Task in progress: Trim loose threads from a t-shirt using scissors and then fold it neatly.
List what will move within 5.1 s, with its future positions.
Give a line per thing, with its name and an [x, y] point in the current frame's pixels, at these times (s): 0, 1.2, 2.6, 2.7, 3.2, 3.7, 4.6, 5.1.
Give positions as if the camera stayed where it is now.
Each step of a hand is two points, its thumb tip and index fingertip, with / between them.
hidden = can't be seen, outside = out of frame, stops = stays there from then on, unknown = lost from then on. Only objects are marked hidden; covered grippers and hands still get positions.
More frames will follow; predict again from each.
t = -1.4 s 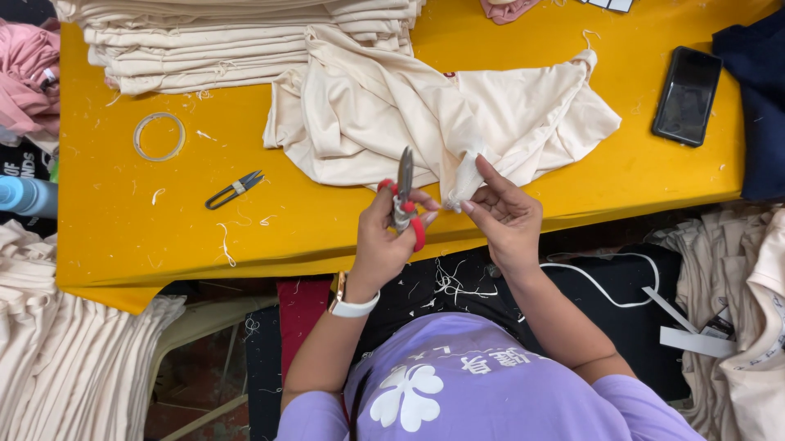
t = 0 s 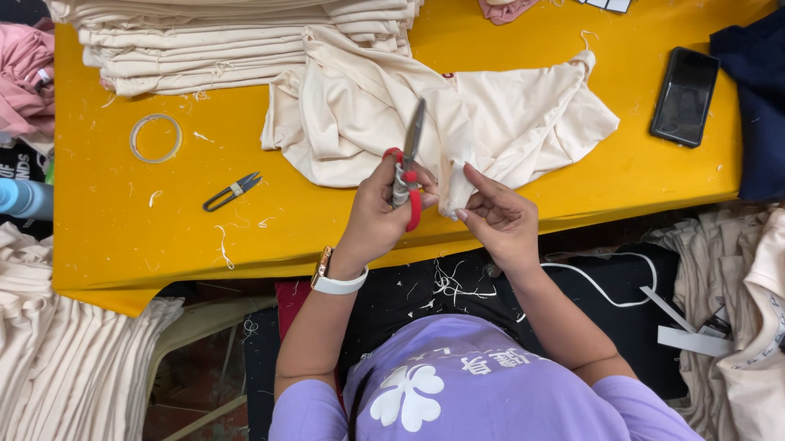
red-handled scissors: [406, 172] [435, 201] [405, 229] [406, 228] [393, 206] [405, 193] [390, 180] [395, 215]
left hand: [440, 197]/[426, 180] [432, 212]/[420, 210] [384, 253]/[390, 228] [382, 254]/[390, 229] [430, 217]/[414, 208] [426, 211]/[416, 202] [417, 191]/[405, 188] [427, 234]/[411, 226]
right hand: [457, 214]/[471, 171] [446, 220]/[455, 180] [452, 216]/[467, 171] [451, 216]/[466, 171] [443, 217]/[460, 168] [443, 216]/[456, 172] [446, 220]/[460, 169] [461, 206]/[460, 153]

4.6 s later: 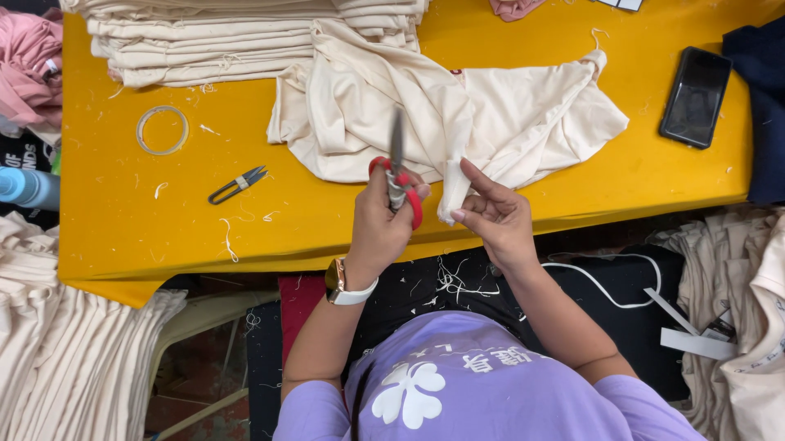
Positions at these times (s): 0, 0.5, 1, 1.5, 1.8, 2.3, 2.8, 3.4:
red-handled scissors: [397, 175] [401, 211] [388, 240] [406, 241] [414, 238] stops
left hand: [424, 187]/[412, 184] [433, 231]/[417, 222] [411, 259]/[399, 251] [405, 269]/[396, 256] [412, 265]/[403, 252] [419, 268]/[412, 252] [421, 264]/[415, 247] [412, 267]/[405, 252]
right hand: [452, 218]/[467, 166] [467, 204]/[467, 150] [438, 193]/[434, 156] [436, 207]/[445, 168] [437, 211]/[449, 169] [439, 211]/[452, 171] [434, 215]/[447, 172] [438, 207]/[451, 164]

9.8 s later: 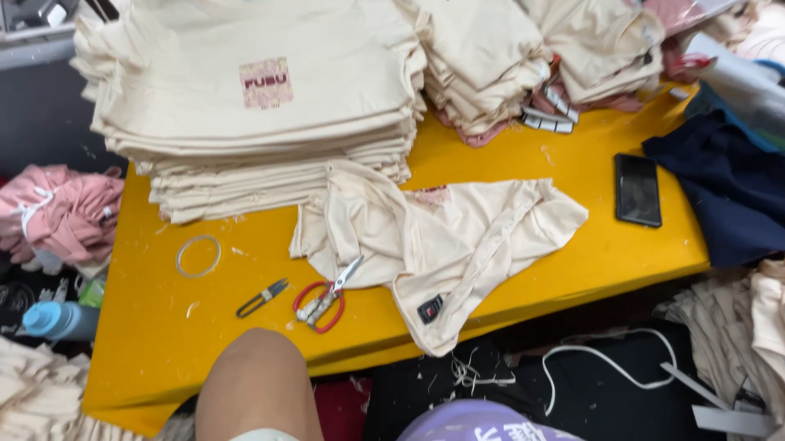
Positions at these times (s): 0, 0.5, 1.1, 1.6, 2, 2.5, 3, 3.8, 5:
cream t-shirt: [432, 239] [432, 239] [429, 234] [429, 232] [431, 232] [424, 231] [436, 206] [432, 240] [436, 236]
red-handled scissors: [330, 294] [330, 294] [314, 296] [411, 300] [416, 327] [375, 348] [368, 266] [368, 369] [426, 327]

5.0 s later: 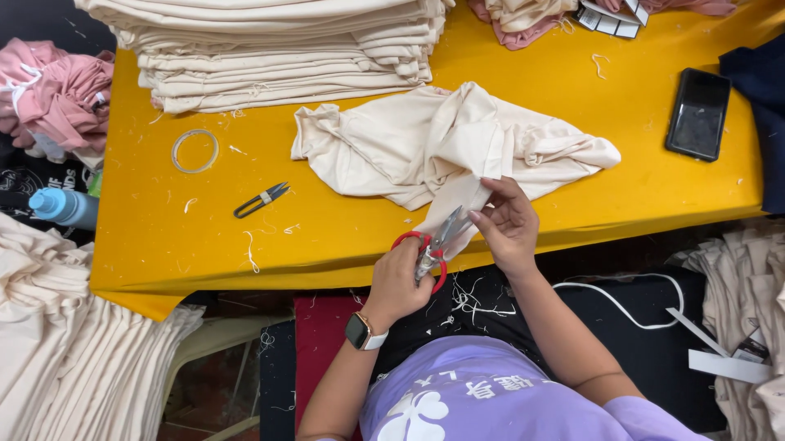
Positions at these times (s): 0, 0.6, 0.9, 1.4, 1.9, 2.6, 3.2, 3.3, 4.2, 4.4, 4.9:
red-handled scissors: [433, 246] [448, 244] [448, 247] [453, 247] [455, 240] stops
left hand: [428, 273]/[424, 250] [439, 271]/[439, 250] [440, 274]/[442, 255] [442, 274]/[444, 257] [447, 270]/[449, 250] [447, 268]/[449, 249] [453, 271]/[454, 249] [453, 271]/[453, 250] [455, 272]/[455, 253] [454, 274]/[455, 254] [453, 270]/[457, 245]
right hand: [473, 212]/[486, 181] [476, 218]/[492, 175] [477, 220]/[492, 178] [484, 214]/[492, 184] [482, 214]/[491, 181] [484, 206]/[493, 177] [487, 205]/[496, 177] [486, 206]/[495, 177] [481, 213]/[495, 175] [487, 209]/[499, 178] [474, 218]/[493, 172]

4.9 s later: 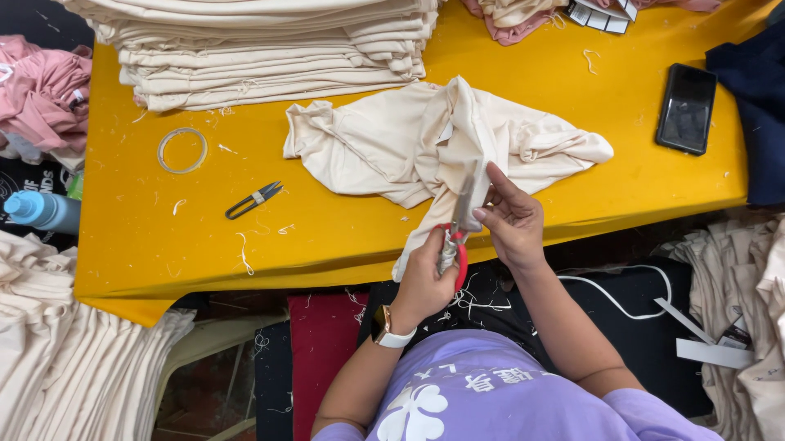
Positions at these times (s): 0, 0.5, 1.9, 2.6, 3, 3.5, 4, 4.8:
red-handled scissors: [455, 235] [422, 233] [413, 249] [430, 252] [433, 252] [438, 248] stops
left hand: [451, 266]/[455, 242] [449, 252]/[430, 233] [421, 277]/[412, 260] [428, 278]/[422, 264] [428, 278]/[424, 264] [434, 277]/[430, 261] stops
right hand: [472, 214]/[490, 167] [462, 212]/[459, 172] [453, 213]/[454, 183] [454, 224]/[466, 184] [455, 224]/[469, 183] [457, 223]/[472, 182] [462, 220]/[477, 181] [465, 219]/[477, 180]

